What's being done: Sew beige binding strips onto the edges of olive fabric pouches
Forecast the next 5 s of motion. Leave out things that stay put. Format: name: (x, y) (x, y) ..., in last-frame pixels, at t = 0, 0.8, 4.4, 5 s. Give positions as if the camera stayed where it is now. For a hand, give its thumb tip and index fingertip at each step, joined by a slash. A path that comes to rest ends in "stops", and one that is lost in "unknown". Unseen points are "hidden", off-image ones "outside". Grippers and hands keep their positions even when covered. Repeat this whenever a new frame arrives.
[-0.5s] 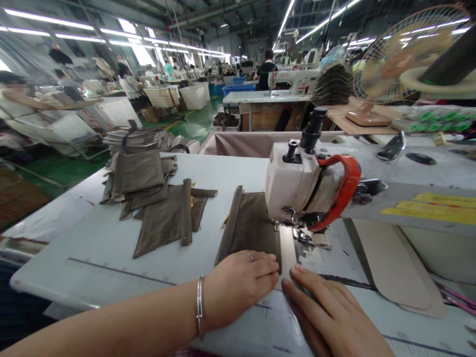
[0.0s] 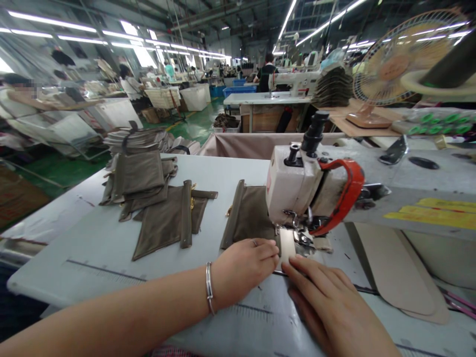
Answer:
olive fabric pouch: (248, 218) (250, 200) hidden hidden
olive fabric pouch: (165, 222) (165, 222) (169, 200) (209, 302)
beige binding strip: (286, 244) (284, 234) hidden hidden
beige binding strip: (394, 264) (394, 264) (281, 301) (282, 303)
left hand: (275, 272)/(282, 263) (271, 247)/(275, 244) (152, 194)/(153, 169) (242, 231)/(243, 232)
right hand: (297, 293)/(285, 266) (288, 265)/(282, 237) (301, 308)/(285, 290) (291, 266)/(277, 247)

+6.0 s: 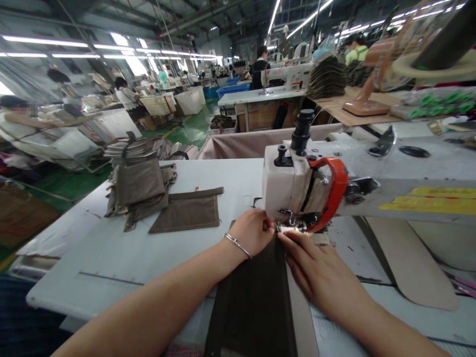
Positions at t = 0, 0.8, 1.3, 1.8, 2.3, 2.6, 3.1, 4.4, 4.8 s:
olive fabric pouch: (253, 296) (257, 301) (254, 299) (255, 301) (255, 273) (255, 258) (254, 239) (249, 196) (250, 197)
beige binding strip: (300, 305) (303, 321) (300, 306) (302, 309) (294, 273) (293, 266) (292, 255) (285, 232) (285, 230)
left hand: (271, 225)/(272, 229) (278, 269)/(282, 250) (279, 259)/(280, 238) (279, 255)/(282, 235) outside/(278, 350) (276, 341)/(282, 329) (274, 292)/(281, 290) (272, 235)/(279, 233) (271, 235)/(277, 233)
right hand: (292, 260)/(281, 236) (293, 262)/(281, 243) (294, 262)/(282, 242) (296, 261)/(281, 241) (319, 323)/(291, 294) (319, 321)/(289, 291) (315, 313)/(288, 285) (288, 262)/(280, 236) (288, 262)/(281, 235)

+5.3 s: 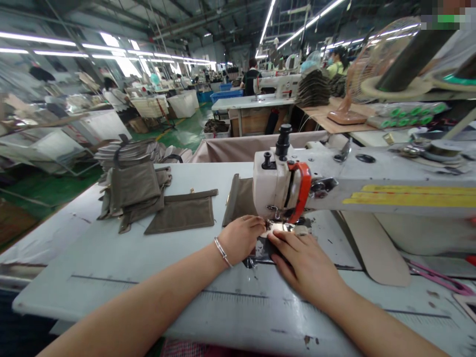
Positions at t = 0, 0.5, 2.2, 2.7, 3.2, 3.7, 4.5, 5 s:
olive fabric pouch: (184, 213) (184, 213) (184, 213) (184, 213) (199, 237) (243, 290) (246, 287) (248, 280)
beige binding strip: (274, 229) (264, 226) hidden hidden hidden hidden hidden hidden
beige binding strip: (376, 248) (374, 243) (275, 284) (275, 285) (274, 285) (286, 296) (289, 293) (289, 303)
left hand: (261, 235)/(269, 232) (260, 232)/(265, 226) (268, 258)/(273, 245) (222, 225)/(237, 218) (217, 201)/(217, 199) (265, 233)/(266, 235) (263, 226)/(265, 226) (271, 328)/(277, 286)
right hand: (277, 256)/(269, 236) (368, 260)/(390, 238) unknown

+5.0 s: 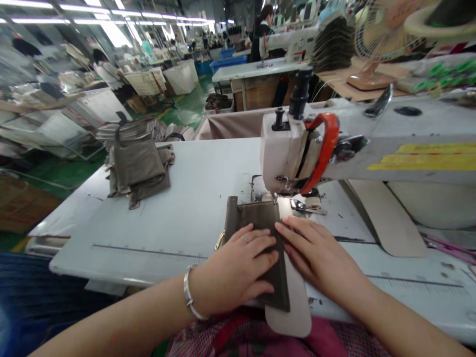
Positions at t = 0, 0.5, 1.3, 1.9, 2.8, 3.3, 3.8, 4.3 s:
olive fabric pouch: (254, 253) (255, 264) (254, 258) (251, 237) (250, 203) (246, 183) (246, 176) (245, 175)
beige binding strip: (295, 273) (296, 279) (294, 267) (288, 243) (286, 222) (282, 210) (281, 207) (279, 205)
left hand: (276, 294)/(283, 258) (271, 246)/(278, 234) (273, 229)/(279, 212) (271, 295)/(280, 289) (271, 246)/(278, 243) (272, 223)/(276, 220) (270, 212)/(276, 207) (268, 209)/(275, 207)
right hand: (290, 250)/(278, 229) (289, 251)/(279, 232) (291, 247)/(279, 228) (303, 282)/(285, 262) (299, 267)/(282, 245) (289, 245)/(280, 225) (285, 233)/(279, 212) (285, 231)/(278, 210)

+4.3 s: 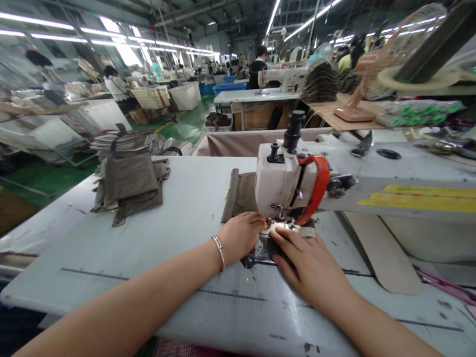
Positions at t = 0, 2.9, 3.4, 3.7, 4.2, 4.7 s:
olive fabric pouch: hidden hidden hidden hidden (198, 286) (231, 296)
pile of olive pouches: (130, 183) (127, 183) (130, 185) (129, 199) (127, 213) (127, 213)
beige binding strip: (383, 253) hidden hidden hidden (276, 291) (283, 298)
left hand: (263, 232)/(270, 230) (156, 196)/(149, 181) (148, 201)/(147, 192) (131, 212)/(135, 208) (212, 263)/(220, 250) (244, 232)/(243, 230)

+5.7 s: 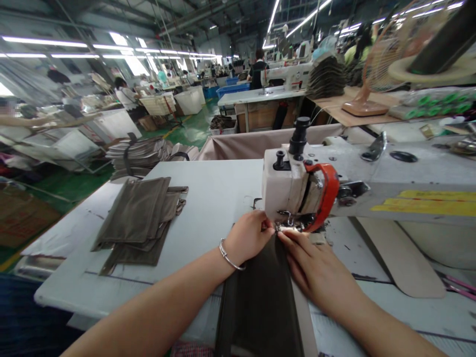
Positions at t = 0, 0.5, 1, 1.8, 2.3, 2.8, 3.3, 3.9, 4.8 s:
olive fabric pouch: (257, 297) (257, 301) (255, 295) (254, 247) (252, 227) (250, 209) (249, 200) (247, 202) (239, 183)
beige binding strip: (303, 312) (301, 314) (298, 300) (290, 267) (289, 247) (286, 238) (285, 232) (284, 233) (262, 215)
left hand: (271, 230)/(272, 231) (278, 262)/(283, 242) (279, 299)/(284, 274) (272, 306)/(282, 298) (271, 283)/(282, 276) (274, 255)/(279, 251) (274, 241)/(279, 235) (271, 242)/(279, 238) (257, 208)/(260, 207)
right hand: (291, 260)/(280, 237) (295, 281)/(282, 254) (297, 292)/(284, 266) (295, 292)/(282, 265) (295, 288)/(283, 264) (291, 279)/(282, 252) (287, 264)/(281, 237) (286, 263)/(279, 240) (400, 270)/(423, 244)

